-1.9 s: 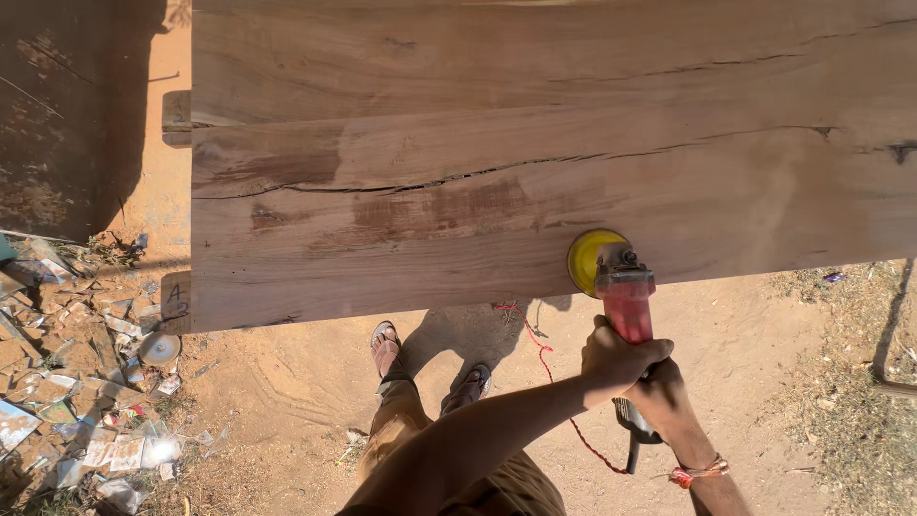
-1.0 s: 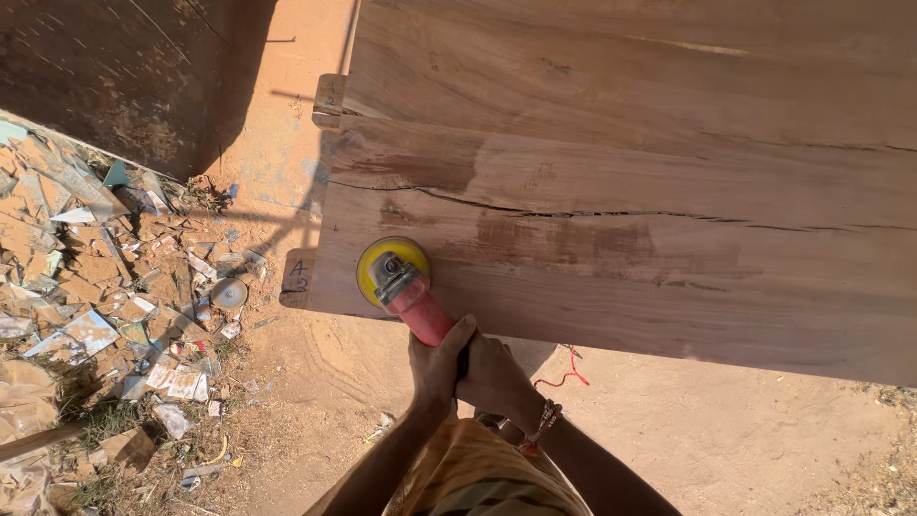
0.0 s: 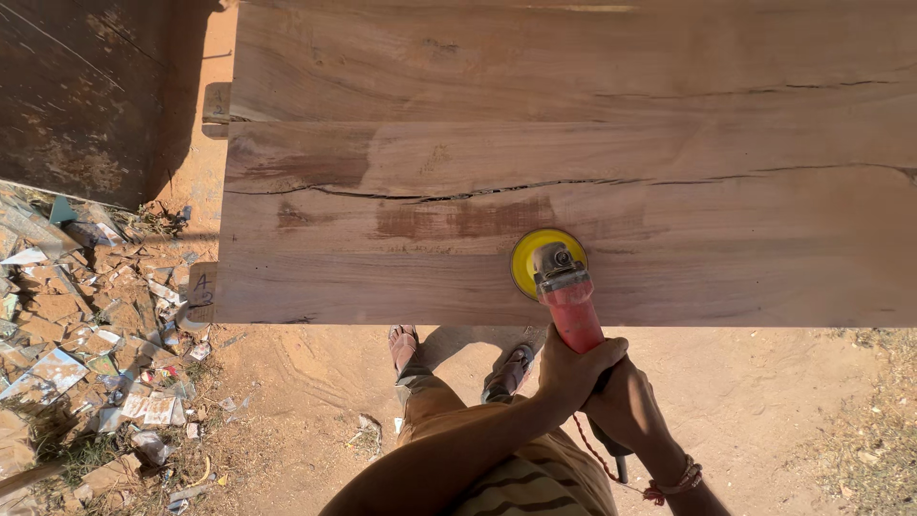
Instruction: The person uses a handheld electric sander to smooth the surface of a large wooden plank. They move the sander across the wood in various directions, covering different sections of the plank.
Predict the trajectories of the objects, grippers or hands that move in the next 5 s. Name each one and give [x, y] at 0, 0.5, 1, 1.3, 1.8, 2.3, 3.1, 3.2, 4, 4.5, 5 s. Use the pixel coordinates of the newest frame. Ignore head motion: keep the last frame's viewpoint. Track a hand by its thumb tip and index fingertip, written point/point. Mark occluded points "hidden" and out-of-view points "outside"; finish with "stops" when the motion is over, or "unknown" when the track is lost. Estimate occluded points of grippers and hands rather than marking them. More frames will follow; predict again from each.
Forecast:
red electric sander with yellow disc: [567, 297] [673, 300] [766, 314] [559, 293] [517, 291] [630, 299] [533, 293] [436, 298] [510, 294] [632, 303] [487, 285]
left hand: [621, 345]/[586, 330] [732, 352]/[680, 328] [800, 379]/[744, 346] [615, 342]/[571, 327] [563, 329]/[538, 316] [681, 353]/[638, 330] [577, 342]/[542, 327] [487, 328]/[470, 323] [549, 339]/[522, 322] [679, 364]/[632, 341] [526, 336]/[495, 321]
right hand: [576, 389]/[593, 365] [664, 389]/[678, 374] [705, 383]/[711, 379] [558, 385]/[575, 350] [527, 382]/[544, 349] [621, 389]/[637, 371] [531, 389]/[546, 358] [463, 385]/[474, 351] [517, 386]/[536, 354] [618, 394]/[635, 381] [491, 380]/[506, 352]

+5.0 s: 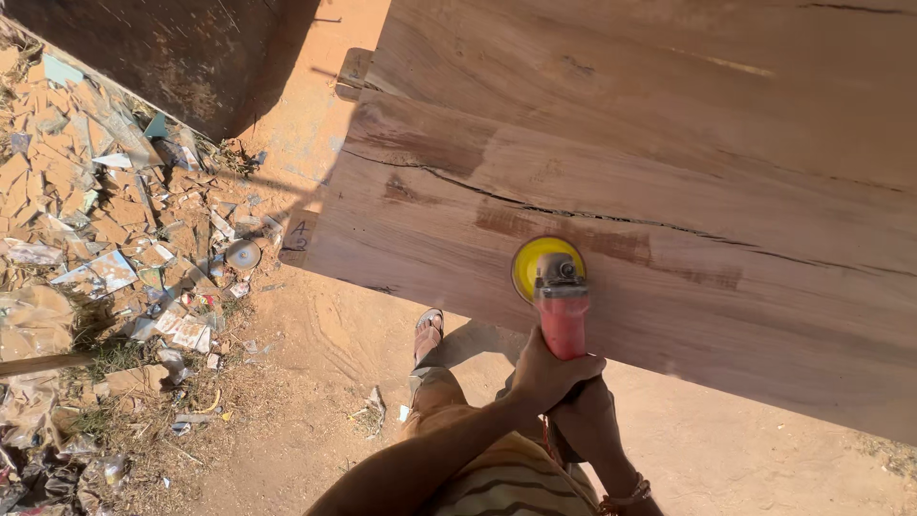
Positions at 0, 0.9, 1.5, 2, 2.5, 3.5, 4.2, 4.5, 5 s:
red electric sander with yellow disc: [562, 305] [538, 264] [675, 303] [782, 341] [510, 277] [542, 264] [650, 279] [724, 294] [403, 205]
left hand: [597, 365]/[561, 341] [573, 311]/[545, 295] [715, 365]/[664, 337] [801, 410]/[746, 363] [574, 307]/[555, 310] [591, 306]/[564, 296] [686, 330]/[640, 314] [738, 354]/[691, 320] [456, 220]/[439, 222]
right hand: [542, 397]/[561, 374] [524, 353]/[541, 332] [639, 388]/[656, 375] [703, 400]/[713, 392] [538, 359]/[546, 328] [538, 344]/[561, 316] [619, 361]/[633, 350] [657, 359]/[669, 352] [430, 282]/[446, 253]

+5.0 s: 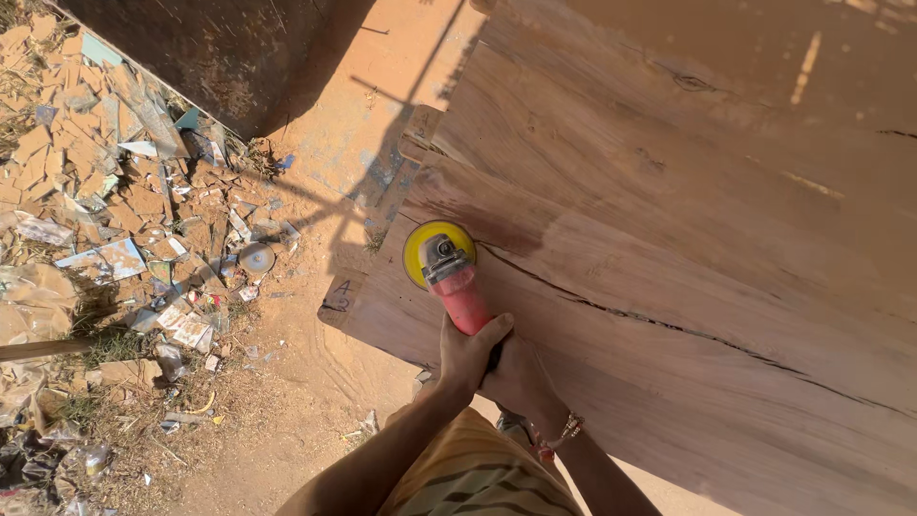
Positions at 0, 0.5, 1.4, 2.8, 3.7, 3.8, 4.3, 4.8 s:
red electric sander with yellow disc: [454, 285] [539, 295] [572, 295] [631, 301] [594, 254] [616, 265] [726, 310] [492, 235]
left hand: [512, 319]/[488, 307] [581, 343]/[547, 332] [601, 356]/[560, 329] [637, 365]/[603, 332] [618, 309]/[579, 292] [640, 320]/[598, 300] [723, 370]/[683, 333] [534, 272]/[509, 267]
right hand: [472, 372]/[491, 338] [534, 387]/[550, 362] [543, 378]/[556, 359] [572, 372]/[588, 359] [561, 334]/[574, 327] [580, 342]/[591, 337] [645, 361]/[658, 356] [487, 316]/[506, 289]

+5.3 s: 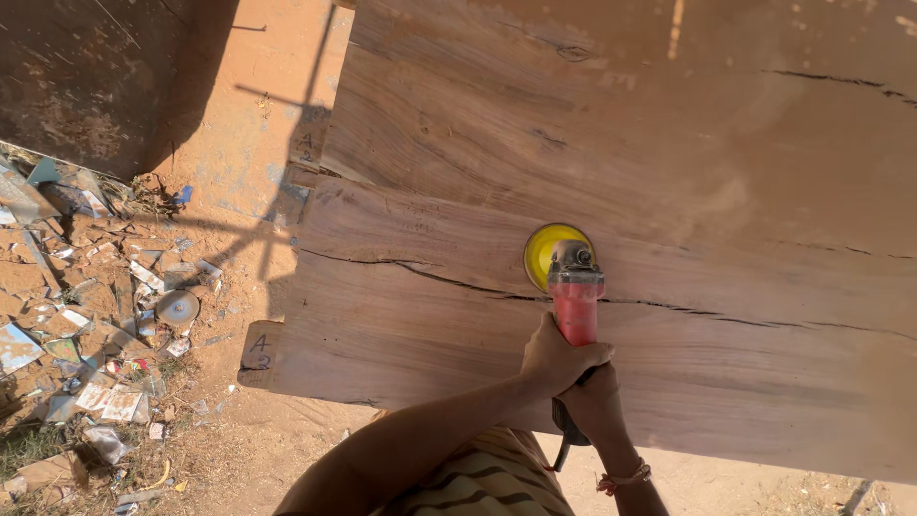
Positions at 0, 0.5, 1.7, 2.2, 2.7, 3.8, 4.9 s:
red electric sander with yellow disc: [575, 294] [534, 265] [615, 272] [729, 305] [419, 216] [772, 251] [560, 266]
left hand: [609, 353]/[565, 332] [577, 325]/[523, 304] [659, 324]/[606, 307] [745, 369]/[688, 328] [484, 239]/[457, 242] [790, 307]/[734, 278] [609, 310]/[572, 293]
right hand: [551, 377]/[562, 365] [512, 349]/[523, 328] [595, 348]/[605, 339] [667, 360]/[674, 355] [452, 300]/[459, 273] [713, 302]/[717, 300] [559, 349]/[571, 338]

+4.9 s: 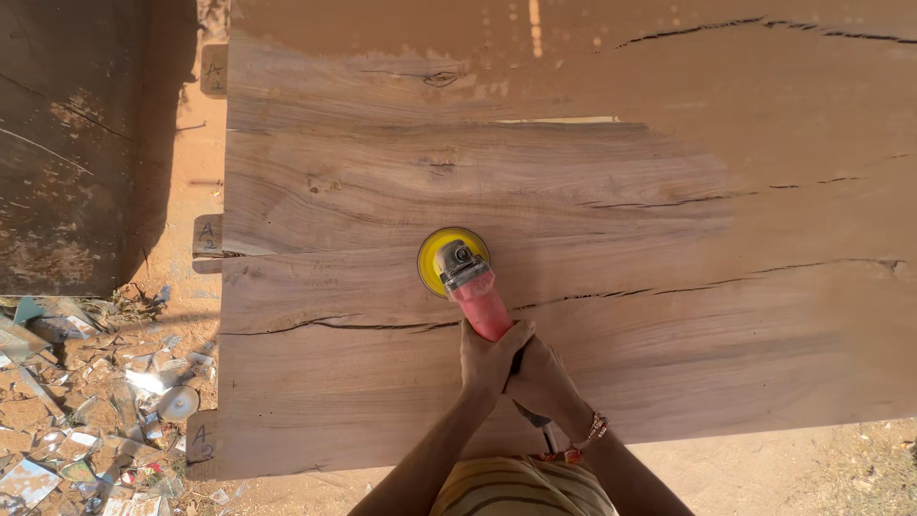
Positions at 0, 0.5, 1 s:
red electric sander with yellow disc: [474, 290] [697, 266] [647, 298]
left hand: [526, 324]/[495, 313] [755, 316]/[694, 300] [703, 347]/[653, 331]
right hand: [493, 373]/[506, 358] [691, 348]/[698, 341] [647, 388]/[653, 358]

